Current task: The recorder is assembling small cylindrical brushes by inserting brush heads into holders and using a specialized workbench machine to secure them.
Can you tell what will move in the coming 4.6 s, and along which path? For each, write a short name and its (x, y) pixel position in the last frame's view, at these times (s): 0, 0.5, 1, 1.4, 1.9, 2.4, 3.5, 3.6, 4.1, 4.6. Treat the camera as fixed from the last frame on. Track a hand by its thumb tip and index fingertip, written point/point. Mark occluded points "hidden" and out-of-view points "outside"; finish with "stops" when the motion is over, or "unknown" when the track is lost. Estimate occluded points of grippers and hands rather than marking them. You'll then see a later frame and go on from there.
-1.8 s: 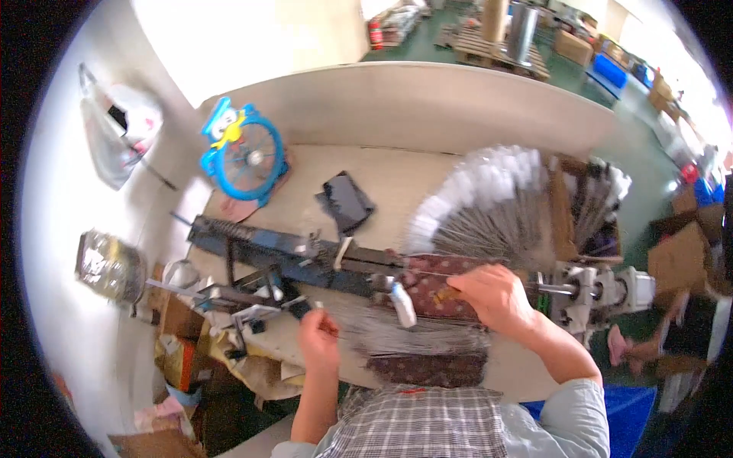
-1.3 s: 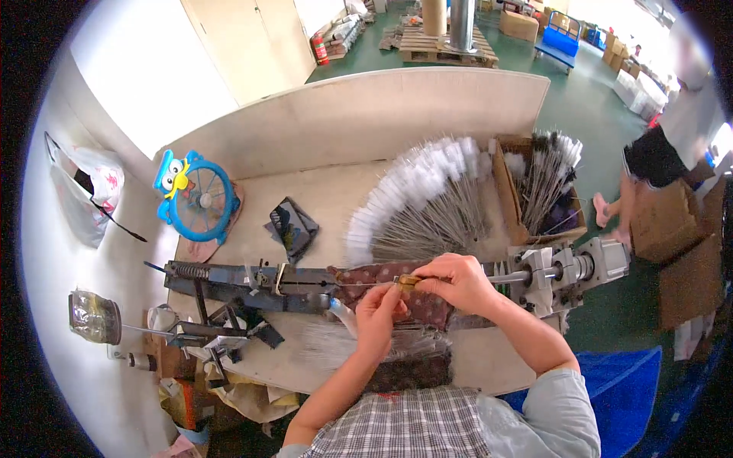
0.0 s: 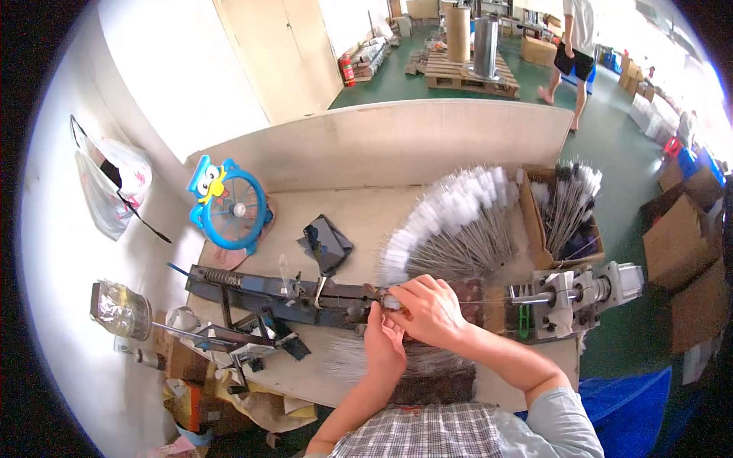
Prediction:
white lever handle: (385, 333) (385, 333) (385, 333) (385, 333) (385, 333) (385, 333) (385, 333) (385, 333) (385, 333) (405, 338)
tuft of white bristles: (392, 302) (395, 301) (391, 302) (391, 303) (391, 302) (393, 303) (410, 301) stops
left hand: (372, 304)/(388, 298) (394, 309)/(395, 306) (390, 307)/(393, 307) (391, 307)/(394, 306) (396, 306)/(394, 304) (397, 307)/(394, 305) (325, 342)/(330, 334) (271, 357)/(281, 354) (247, 371)/(259, 370) (404, 319)/(407, 324)
right hand: (395, 314)/(396, 292) (413, 314)/(409, 301) (408, 314)/(402, 299) (411, 314)/(406, 298) (411, 313)/(407, 299) (411, 311)/(408, 295) (459, 339)/(453, 332) (460, 343)/(458, 337) (474, 349)/(474, 345) (474, 352)/(470, 340)

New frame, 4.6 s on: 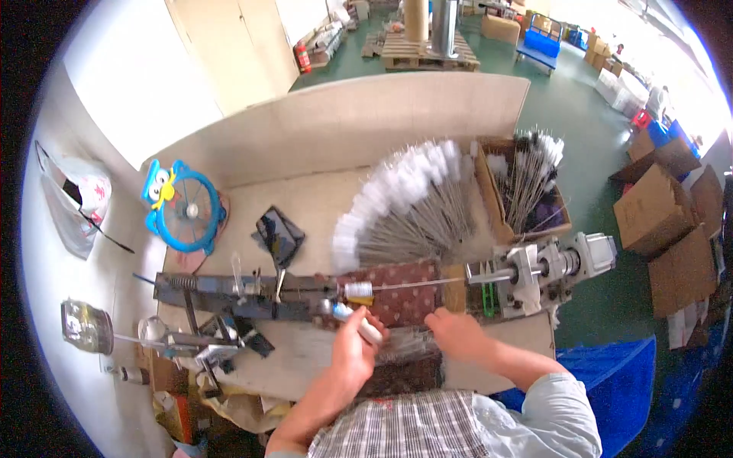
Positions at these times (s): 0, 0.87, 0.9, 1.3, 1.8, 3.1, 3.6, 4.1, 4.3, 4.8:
white lever handle: (362, 325) (285, 322) (285, 322) (285, 322) (295, 321) (339, 321) stops
small yellow bristle clip: (361, 300) (361, 300) (361, 300) (361, 300) hidden (371, 309) (375, 291) (398, 294) (391, 296) (361, 290)
wire brush stem: (410, 284) (391, 289) (391, 288) hidden hidden hidden hidden hidden hidden hidden
wire brush stem: hidden (405, 218) (393, 220) (404, 250) (417, 285) (370, 286) stops
tuft of white bristles: (359, 290) (373, 293) (371, 294) hidden hidden hidden hidden hidden hidden hidden
tuft of white bristles: hidden hidden hidden hidden hidden hidden (311, 328) (383, 281) (349, 286) (349, 288)
left hand: (360, 305)/(365, 310) (447, 275)/(449, 268) (447, 272)/(448, 267) (388, 311)/(388, 298) (291, 313)/(323, 319) (244, 342)/(251, 342) (307, 337)/(314, 339) (379, 290)/(387, 290) (354, 293)/(359, 292) (345, 294)/(358, 299)
right hand: (441, 333)/(436, 321) (470, 260)/(463, 247) (469, 259)/(463, 247) (401, 297)/(402, 288) (343, 291)/(343, 289) (376, 310)/(363, 299) (393, 291)/(383, 278) (412, 295)/(407, 282) (404, 298)/(400, 286) (360, 287)/(361, 279)

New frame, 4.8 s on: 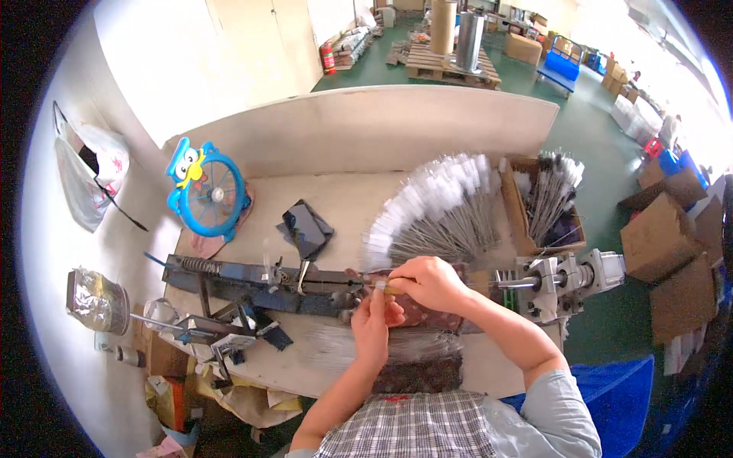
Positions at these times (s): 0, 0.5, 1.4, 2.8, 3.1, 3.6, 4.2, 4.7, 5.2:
white lever handle: (371, 318) (371, 318) (371, 318) (371, 318) (371, 318) (371, 318) (371, 318) (389, 320) (329, 312)
left hand: (377, 292)/(388, 298) (366, 291)/(378, 286) (372, 294)/(377, 291) (375, 291)/(380, 286) (345, 296)/(374, 287) (333, 325)/(339, 317) (216, 369)/(227, 364) (392, 310)/(395, 314) (395, 340)/(407, 352)
right hand: (395, 285)/(394, 278) (388, 294)/(386, 273) (395, 299)/(389, 281) (401, 297)/(396, 280) (417, 300)/(414, 292) (444, 326)/(438, 318) (471, 330)/(465, 326) (466, 328)/(462, 322) (463, 333)/(459, 322)

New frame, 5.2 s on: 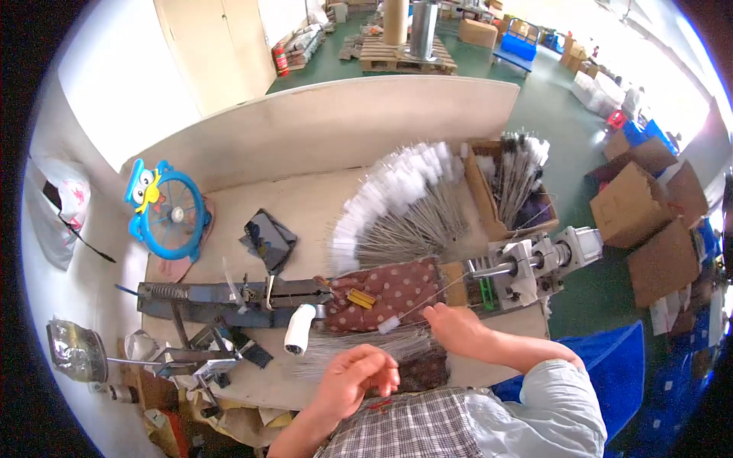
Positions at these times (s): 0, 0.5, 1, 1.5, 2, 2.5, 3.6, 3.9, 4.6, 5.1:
white lever handle: (299, 329) (299, 329) (299, 329) (299, 329) (348, 326) (332, 325) (334, 325) (334, 325) hidden hidden
small yellow bristle clip: (361, 299) (361, 299) hidden hidden hidden hidden (378, 286) (396, 294) (360, 293) (362, 295)
wire brush stem: (426, 301) (451, 280) hidden hidden hidden hidden hidden hidden hidden hidden
wire brush stem: hidden (500, 208) (377, 291) (416, 285) (424, 280) (361, 288) (361, 288) (361, 288) hidden hidden
tuft of white bristles: hidden hidden hidden hidden hidden hidden (365, 300) (382, 285) (346, 291) (347, 292)
left hand: (369, 350)/(383, 360) (443, 288)/(439, 273) (401, 289)/(407, 278) (318, 336)/(327, 333) (347, 317)/(345, 326) (353, 328)/(341, 322) (363, 310)/(370, 311) (381, 293)/(386, 292) (343, 300)/(361, 304) (337, 299)/(347, 295)
right hand: (440, 328)/(434, 317) (553, 248)/(547, 240) (454, 283)/(452, 277) (338, 297)/(340, 293) (343, 296)/(344, 291) (356, 307)/(349, 296) (391, 287)/(386, 277) (409, 294)/(404, 283) (359, 290)/(358, 284) (358, 300)/(355, 280)

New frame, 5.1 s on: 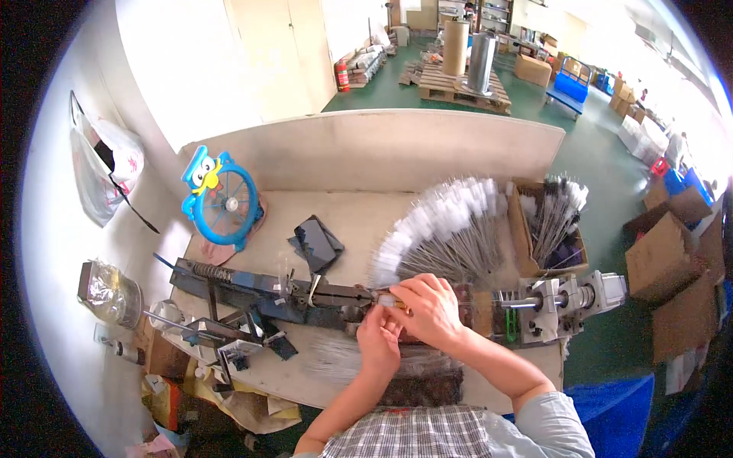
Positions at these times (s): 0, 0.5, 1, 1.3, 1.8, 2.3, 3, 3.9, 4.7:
tuft of white bristles: (387, 300) (392, 301) (381, 301) (382, 303) (388, 301) (386, 301) (388, 301) (388, 300) (409, 299)
right hand: (396, 308)/(397, 290) (403, 313)/(397, 297) (392, 312)/(389, 297) (395, 312)/(391, 297) (406, 310)/(403, 296) (402, 312)/(396, 298) (406, 312)/(402, 299) (405, 312)/(400, 298) (428, 318)/(424, 309)

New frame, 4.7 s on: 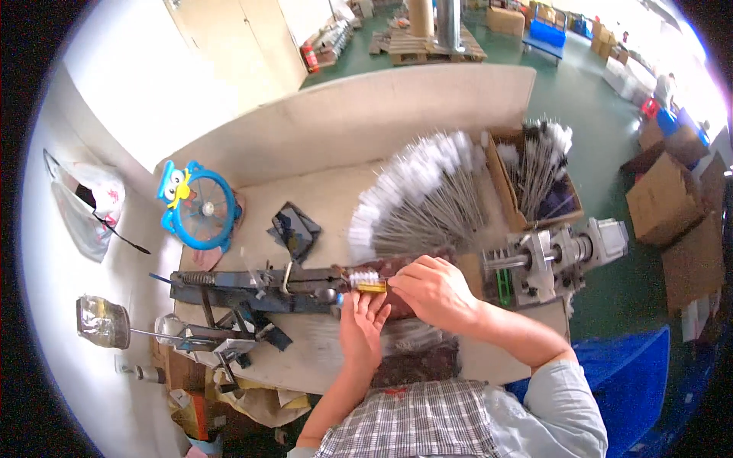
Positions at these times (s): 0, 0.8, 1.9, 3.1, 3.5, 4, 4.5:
white lever handle: hidden (312, 304) (312, 304) (312, 304) (312, 304) (310, 311) (364, 314)
wire brush stem: hidden hidden (467, 194) hidden hidden (437, 273) hidden
left hand: (343, 295)/(365, 284) (234, 372)/(242, 369) (438, 306)/(444, 302) (367, 326)/(361, 316) (306, 315)/(317, 318) (299, 299)/(332, 304) (354, 307)/(353, 315)
right hand: (404, 294)/(399, 284) (452, 321)/(442, 315) (515, 247)/(505, 240) (398, 275)/(395, 268) (347, 279)/(349, 276) (356, 283)/(359, 277) (351, 286)/(354, 284)

